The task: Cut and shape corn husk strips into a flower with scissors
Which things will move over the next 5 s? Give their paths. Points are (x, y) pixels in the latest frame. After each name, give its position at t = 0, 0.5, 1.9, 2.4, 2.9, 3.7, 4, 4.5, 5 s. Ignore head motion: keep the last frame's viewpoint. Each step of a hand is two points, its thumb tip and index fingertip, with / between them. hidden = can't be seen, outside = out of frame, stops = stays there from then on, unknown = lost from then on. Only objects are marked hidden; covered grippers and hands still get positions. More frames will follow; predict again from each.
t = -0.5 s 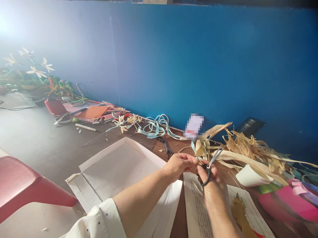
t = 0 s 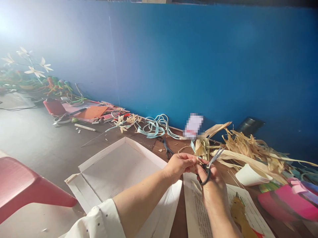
left hand: (200, 159)/(201, 163) (200, 158)/(196, 162) (197, 157)/(194, 156) (202, 161)/(197, 159) (201, 162)/(195, 163) (199, 163)/(197, 165) stops

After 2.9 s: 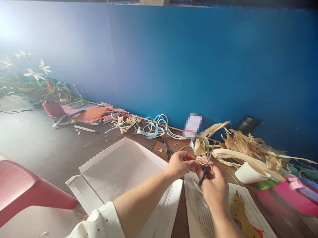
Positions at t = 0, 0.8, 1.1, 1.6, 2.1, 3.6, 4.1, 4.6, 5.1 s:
black-handled scissors: (206, 167) (211, 167) (211, 167) (210, 167) (212, 166) (212, 169) (211, 168) (211, 168) (195, 169)
small corn husk strip: (198, 160) (200, 163) (200, 163) (200, 163) (199, 165) (201, 168) (200, 164) (198, 161) (190, 154)
left hand: (200, 161)/(195, 162) (199, 162)/(197, 164) (200, 162)/(198, 165) (203, 162)/(196, 164) (201, 160)/(199, 164) (203, 164)/(199, 167) (202, 162)/(198, 165) (201, 158)/(195, 161) (192, 150)/(188, 154)
right hand: (195, 165)/(201, 157) (199, 165)/(205, 158) (200, 164)/(205, 158) (198, 165)/(204, 156) (200, 164)/(205, 157) (202, 167)/(201, 159) unknown

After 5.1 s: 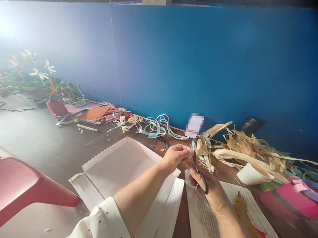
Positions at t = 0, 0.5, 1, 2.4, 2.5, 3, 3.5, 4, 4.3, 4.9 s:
right hand: (192, 170)/(187, 166) (191, 172)/(192, 177) (190, 173)/(195, 181) (191, 171)/(194, 181) (191, 171)/(194, 181) (190, 172)/(194, 181) (190, 172)/(194, 181) (190, 173)/(192, 178) (189, 173)/(193, 180) (191, 172)/(195, 184)

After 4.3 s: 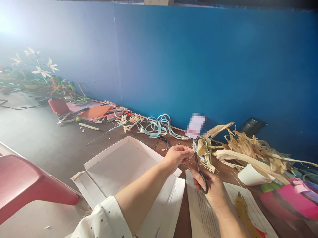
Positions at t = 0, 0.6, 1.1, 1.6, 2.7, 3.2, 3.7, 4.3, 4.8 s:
black-handled scissors: (198, 169) (199, 169) (199, 169) (205, 165) (203, 165) (204, 166) (209, 166) (212, 166) (214, 167)
small corn husk strip: (192, 153) (192, 154) (192, 154) (193, 155) hidden hidden (192, 151) (200, 159) (204, 161)
left hand: (196, 151)/(192, 155) (197, 152)/(192, 156) (197, 151)/(192, 154) (197, 152)/(193, 156) (189, 129)/(191, 129) (182, 129)/(182, 130) (196, 148)/(191, 153) (201, 156)/(197, 158) (208, 162)/(201, 163)
right hand: (190, 173)/(194, 179) (193, 172)/(196, 183) (191, 172)/(194, 180) (197, 166)/(197, 163) (193, 165)/(193, 164) (195, 166)/(195, 164) (201, 163)/(200, 162) (202, 164)/(204, 159) (203, 163)/(205, 157)

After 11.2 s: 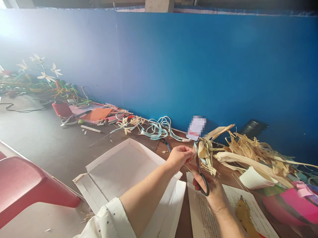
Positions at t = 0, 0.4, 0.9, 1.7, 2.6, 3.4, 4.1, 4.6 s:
black-handled scissors: (200, 172) (199, 171) (199, 172) (198, 171) (198, 171) (198, 172) (199, 170) (206, 168)
right hand: (193, 173)/(191, 175) (192, 175)/(191, 172) (193, 172)/(194, 181) (191, 173)/(190, 174) (191, 172)/(191, 176) (190, 174)/(190, 172) (191, 173)/(191, 171) (197, 169)/(197, 165)

